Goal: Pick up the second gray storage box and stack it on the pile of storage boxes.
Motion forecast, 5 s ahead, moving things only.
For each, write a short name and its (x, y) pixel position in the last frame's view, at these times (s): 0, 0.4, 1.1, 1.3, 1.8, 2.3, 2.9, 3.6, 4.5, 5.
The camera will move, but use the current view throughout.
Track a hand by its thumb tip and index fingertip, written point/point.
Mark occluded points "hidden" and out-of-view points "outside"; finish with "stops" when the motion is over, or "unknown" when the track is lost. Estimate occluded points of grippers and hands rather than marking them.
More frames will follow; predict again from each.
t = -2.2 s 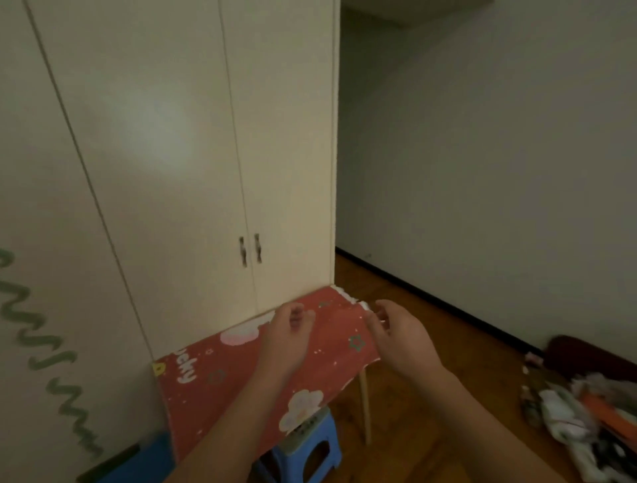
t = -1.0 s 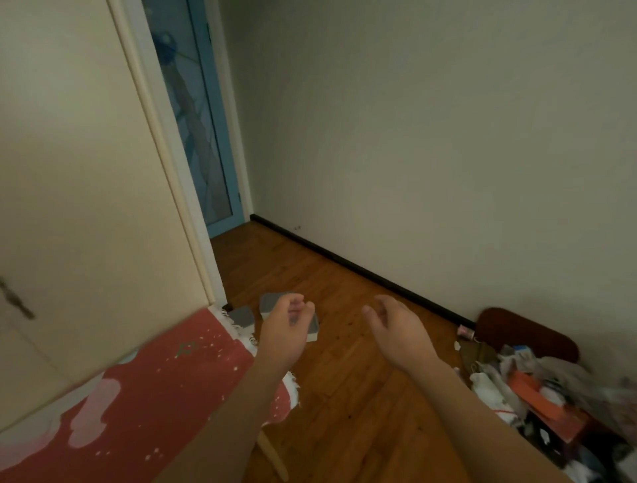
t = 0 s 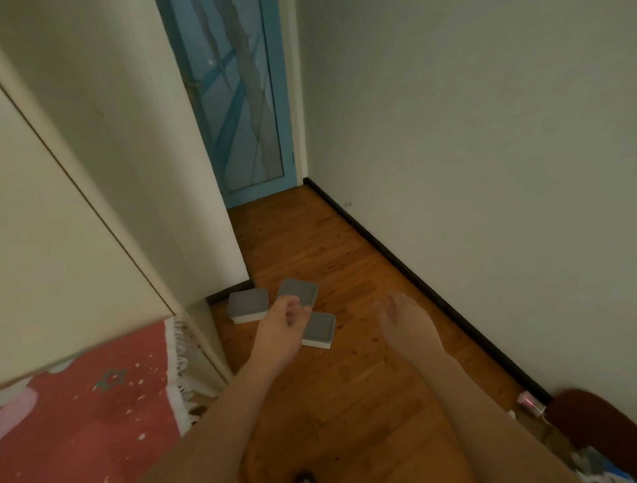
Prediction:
white storage box with gray lid: (317, 330) (317, 330) (317, 330) (317, 330) (317, 330) (317, 330) (315, 330) (309, 320) (283, 254) (261, 244)
left hand: (307, 304)/(299, 297) (299, 268)/(295, 267) (300, 247)/(295, 249) (299, 255)/(298, 254) (296, 283)/(294, 283) (295, 305)/(293, 305) (301, 316)/(295, 315) (288, 312)/(284, 307) (261, 247)/(247, 244) (236, 238)/(216, 233)
right hand: (376, 301)/(387, 290) (354, 259)/(363, 257) (335, 247)/(339, 248) (331, 252)/(337, 253) (323, 283)/(330, 283) (324, 307)/(331, 306) (321, 320)/(332, 320) (319, 305)/(327, 304) (298, 236)/(306, 228) (280, 224)/(287, 212)

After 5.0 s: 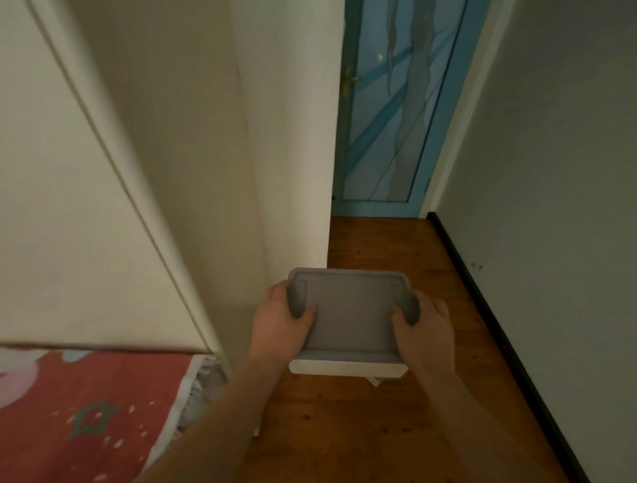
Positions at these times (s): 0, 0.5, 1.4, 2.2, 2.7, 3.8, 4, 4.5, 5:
white storage box with gray lid: (350, 319) (268, 347) hidden hidden hidden hidden hidden hidden hidden
left hand: (314, 301)/(291, 277) (170, 324)/(133, 269) unknown
right hand: (394, 306)/(414, 287) (368, 311)/(399, 267) unknown

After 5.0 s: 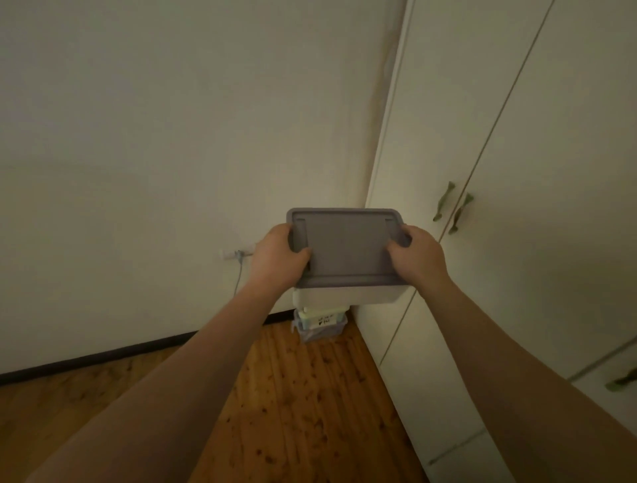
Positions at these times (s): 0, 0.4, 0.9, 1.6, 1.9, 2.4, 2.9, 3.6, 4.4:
white storage box with gray lid: (347, 253) (326, 217) (321, 218) (322, 236) (320, 257) (320, 271) (320, 275) stops
left hand: (308, 245)/(295, 225) (300, 217)/(291, 209) (298, 221)/(293, 210) (300, 241)/(300, 234) (303, 260)/(299, 254) (306, 271)/(300, 264) stops
right hand: (392, 239)/(393, 231) (355, 210)/(364, 204) (346, 215)/(347, 210) (343, 232)/(340, 228) (338, 253)/(339, 248) (334, 265)/(339, 260) (335, 268)/(338, 265) (334, 266)/(340, 262) (335, 270)/(342, 262)

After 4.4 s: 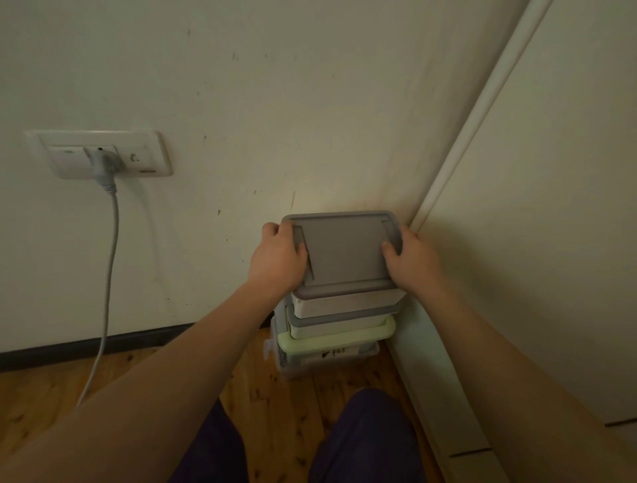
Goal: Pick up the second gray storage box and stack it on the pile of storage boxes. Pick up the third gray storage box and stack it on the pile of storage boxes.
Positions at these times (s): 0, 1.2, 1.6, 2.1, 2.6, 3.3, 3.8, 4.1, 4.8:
white storage box with gray lid: (342, 257) (345, 243) (345, 243) (345, 243) (345, 243) hidden hidden hidden hidden
left hand: (300, 239)/(290, 220) (312, 92)/(291, 95) outside unknown
right hand: (384, 240)/(399, 224) (449, 98)/(453, 109) outside unknown

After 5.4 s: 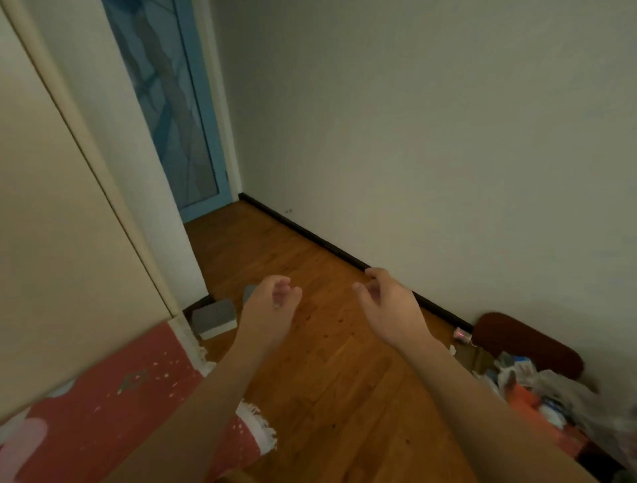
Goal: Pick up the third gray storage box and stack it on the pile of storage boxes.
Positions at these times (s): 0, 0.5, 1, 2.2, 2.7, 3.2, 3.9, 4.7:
white storage box with gray lid: (251, 295) (251, 295) (251, 295) (251, 295) (251, 295) (261, 296) (264, 308) (243, 280)
left hand: (298, 286)/(292, 278) (272, 230)/(268, 228) (249, 211)/(247, 210) (238, 236)/(236, 237) (246, 280)/(243, 280) (251, 290)/(244, 291) (250, 305)/(242, 306) (228, 275)/(221, 276)
right hand: (355, 281)/(366, 265) (314, 221)/(320, 213) (286, 193)/(291, 191) (263, 231)/(268, 231) (269, 277)/(274, 277) (272, 291)/(277, 290) (273, 298)/(280, 293) (254, 266)/(259, 261)

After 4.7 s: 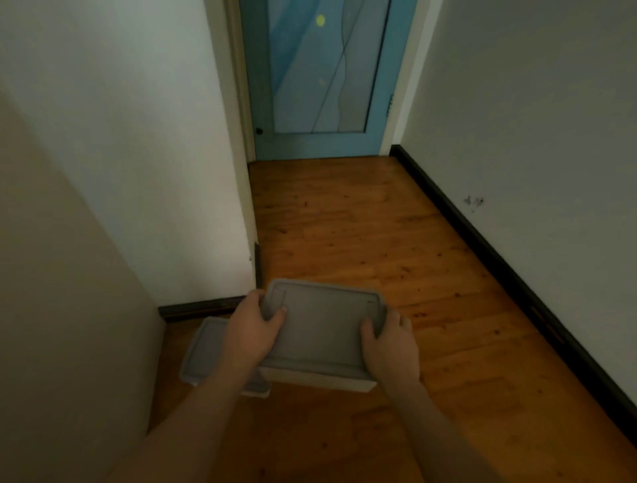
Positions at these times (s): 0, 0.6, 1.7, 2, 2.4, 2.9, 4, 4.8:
white storage box with gray lid: (321, 333) (252, 162) hidden hidden hidden hidden hidden hidden
left hand: (286, 304)/(270, 293) outside/(37, 13) unknown
right hand: (367, 316)/(388, 305) outside/(414, 21) unknown

